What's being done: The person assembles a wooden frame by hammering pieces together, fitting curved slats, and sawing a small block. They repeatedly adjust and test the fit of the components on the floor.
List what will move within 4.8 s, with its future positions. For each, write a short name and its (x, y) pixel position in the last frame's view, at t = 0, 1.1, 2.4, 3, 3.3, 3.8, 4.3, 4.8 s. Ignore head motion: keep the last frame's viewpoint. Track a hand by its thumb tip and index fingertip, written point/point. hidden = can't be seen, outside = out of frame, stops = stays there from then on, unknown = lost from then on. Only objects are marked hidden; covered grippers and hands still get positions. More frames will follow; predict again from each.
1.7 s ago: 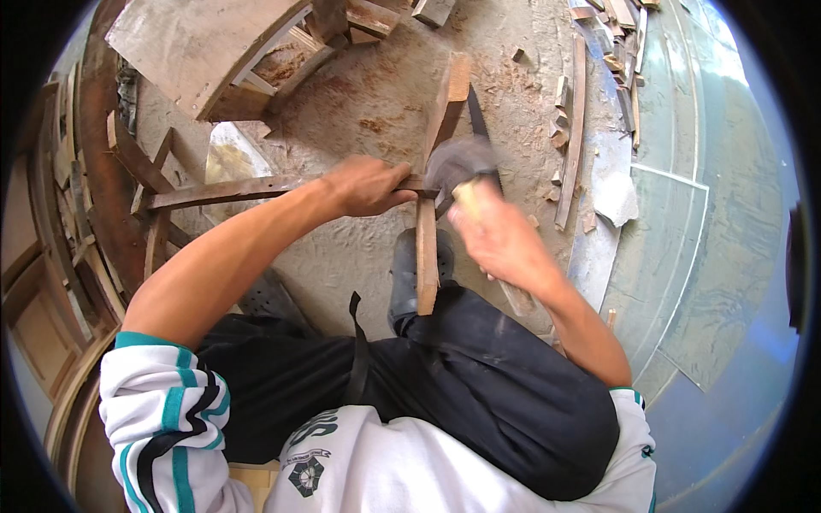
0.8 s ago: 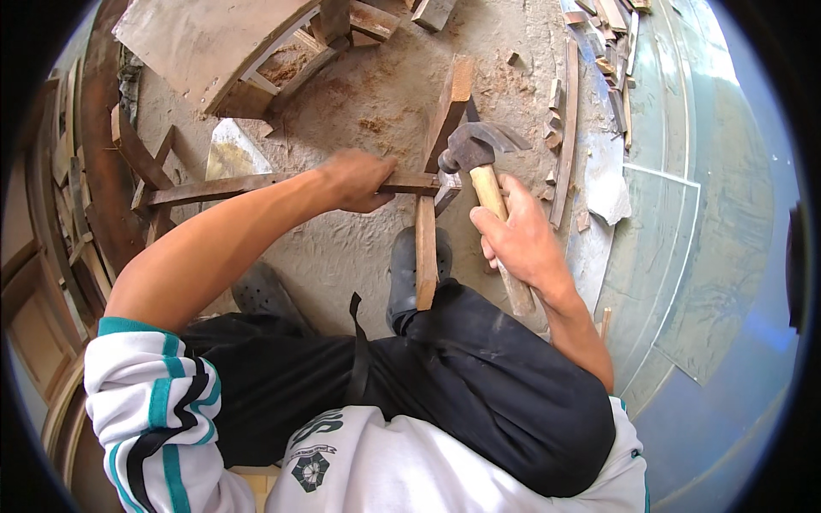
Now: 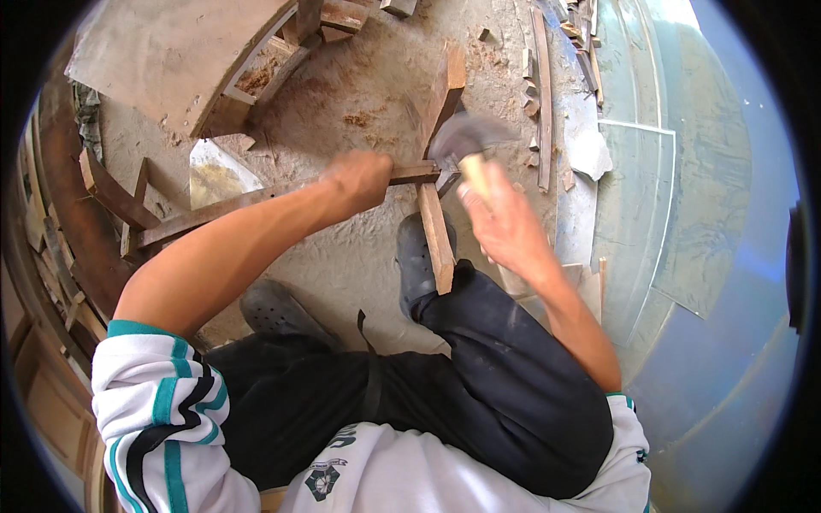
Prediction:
claw hammer with wooden handle: (477, 177) (487, 180) (498, 157) (459, 192) (470, 179) (473, 180) (494, 163) (463, 190)
left hand: (371, 180)/(373, 172) (423, 183)/(405, 165) (411, 187)/(389, 170) stops
right hand: (465, 184)/(479, 182) (474, 189)/(481, 189) (475, 172)/(487, 176) (449, 203)/(465, 214) (462, 185)/(477, 191) (462, 189)/(476, 203) (472, 177)/(488, 185) (454, 196)/(471, 207)

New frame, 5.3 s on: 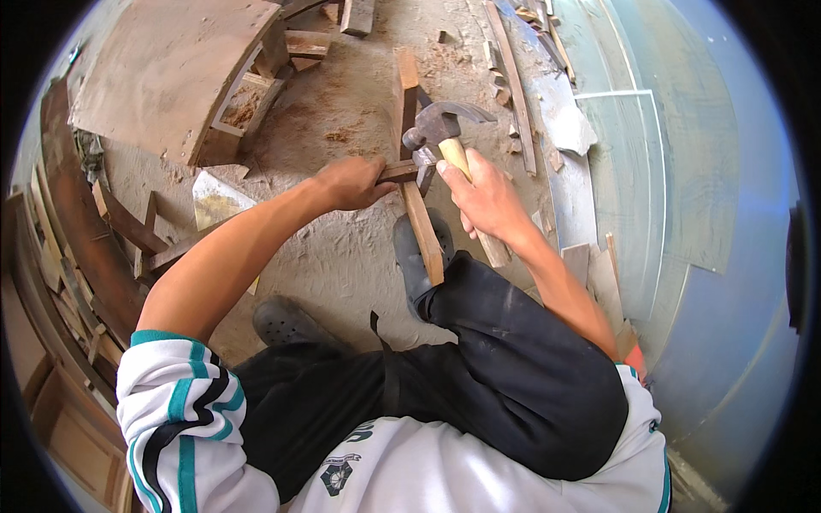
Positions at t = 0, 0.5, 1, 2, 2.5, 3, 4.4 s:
claw hammer with wooden handle: (454, 158) (488, 232) (482, 248) (458, 244) (467, 251) stops
wooden frame with crossed legs: (276, 205) (315, 189) (310, 186) (269, 202) (283, 204) (274, 207) (295, 198)
left hand: (393, 188)/(372, 176) (407, 161)/(395, 170) (398, 155)/(383, 160) (384, 181)/(360, 167) (364, 184)/(353, 178) (374, 193)/(359, 151) (212, 279)/(162, 251)
right hand: (442, 168)/(460, 183) (474, 232)/(476, 244) (468, 249)/(476, 259) (446, 209)/(448, 203) (414, 241)/(428, 188) (403, 229)/(426, 187) (423, 147)/(410, 103)

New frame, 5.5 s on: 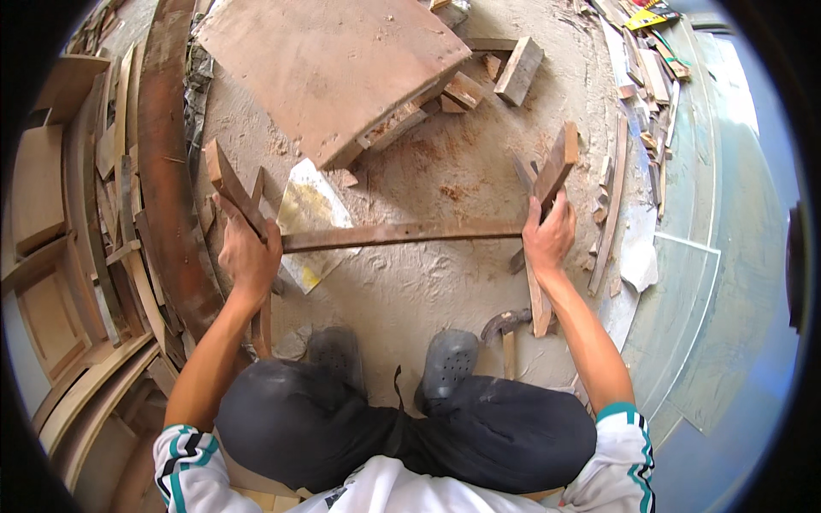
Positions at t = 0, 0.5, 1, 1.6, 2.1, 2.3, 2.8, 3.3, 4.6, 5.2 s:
left hand: (269, 222)/(212, 197) (265, 194)/(238, 183) (270, 212)/(240, 211) (272, 213)/(243, 209) (273, 188)/(213, 168) (294, 208)/(228, 150) (257, 148)/(220, 125) (252, 154)/(216, 125) (262, 169)/(208, 126) (244, 291)/(253, 176)
right hand: (534, 198)/(560, 184) (534, 175)/(550, 174) (521, 192)/(541, 203) (521, 193)/(541, 201) (531, 162)/(575, 155) (516, 175)/(571, 131) (519, 254)/(538, 255) (516, 257)/(531, 258) (520, 240)/(548, 234) (550, 245)/(547, 153)

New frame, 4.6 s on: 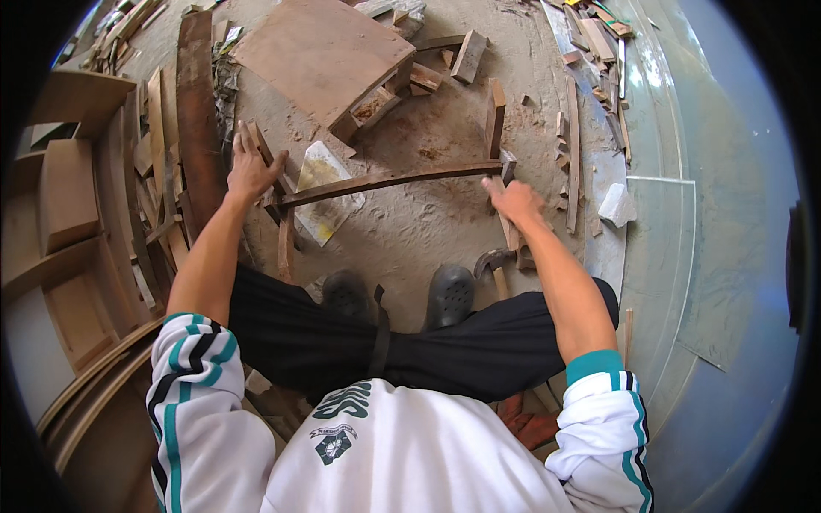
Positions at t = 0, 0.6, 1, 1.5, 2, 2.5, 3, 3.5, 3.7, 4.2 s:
wooden frame with crossed legs: (387, 180) (388, 180) (388, 179) (387, 181) (387, 179) (386, 176) (388, 179) (385, 175) (403, 173) (402, 173)
left hand: (285, 152)/(242, 124) (273, 242)/(280, 154) (274, 252)/(285, 166) (273, 254)/(284, 173) (276, 249)/(283, 170) (277, 163)/(241, 164) (284, 186)/(268, 186) (283, 192)/(269, 191) (349, 182)/(326, 172) (455, 189)/(453, 153)
right hand: (488, 187)/(515, 183) (513, 186)/(491, 113) (518, 195)/(484, 126) (520, 202)/(488, 128) (517, 194)/(483, 126) (483, 128)/(523, 101) (485, 147)/(508, 132) (484, 144)/(504, 127) (483, 155)/(517, 131) (495, 224)/(505, 194)

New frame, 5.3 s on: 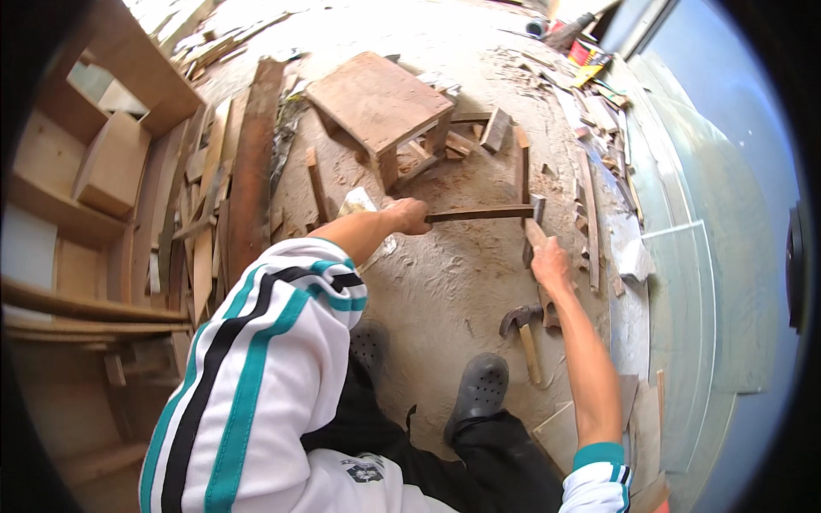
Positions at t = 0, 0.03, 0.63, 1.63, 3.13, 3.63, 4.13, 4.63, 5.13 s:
wooden frame with crossed legs: (434, 217) (434, 216) (429, 208) (437, 197) (424, 207) (430, 204) (430, 207) (430, 210) (435, 213)
long grooved wooden slat: hidden hidden hidden (184, 388) (184, 388) (176, 365) (147, 390) (108, 399) (96, 423)
left hand: (427, 228)/(420, 222) (431, 227)/(423, 222) (434, 220)/(428, 202) (386, 287)/(382, 282) (227, 348)/(229, 358) (223, 365)/(204, 366) (184, 355)/(194, 374) (111, 419)/(132, 433) unknown
right hand: (536, 246)/(547, 244) (539, 244)/(550, 243) (539, 231)/(551, 222) (401, 274)/(397, 251) (351, 297)/(330, 284) (352, 300)/(333, 286) (346, 305)/(329, 287) (336, 311)/(327, 290) (287, 325)/(285, 312)

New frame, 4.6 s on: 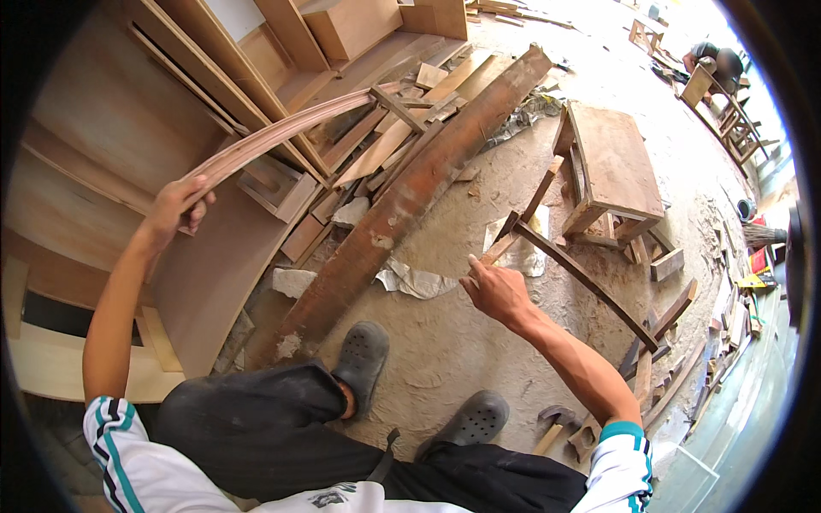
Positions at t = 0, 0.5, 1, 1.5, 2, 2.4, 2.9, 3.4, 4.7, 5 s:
long grooved wooden slat: (250, 147) (191, 158) (545, 96) (649, 263) (653, 259) (644, 238) (643, 237) (635, 254) (639, 265) (638, 262)
left hand: (202, 172)/(208, 199) (62, 321)/(76, 338) (192, 208)/(214, 235) (484, 182)/(470, 200) (538, 163)/(531, 167) (538, 156)/(536, 159) (545, 153)/(551, 173) (531, 162)/(526, 186) (517, 184)/(518, 175) (518, 181)/(519, 176)
right hand: (464, 281)/(472, 260) (428, 255)/(432, 244) (590, 165)/(557, 159) (708, 289)/(699, 282) (690, 309)/(686, 317) (696, 294)/(691, 297) (692, 294)/(685, 297) (683, 306)/(672, 306) (682, 313)/(681, 330) (677, 308)/(692, 302)

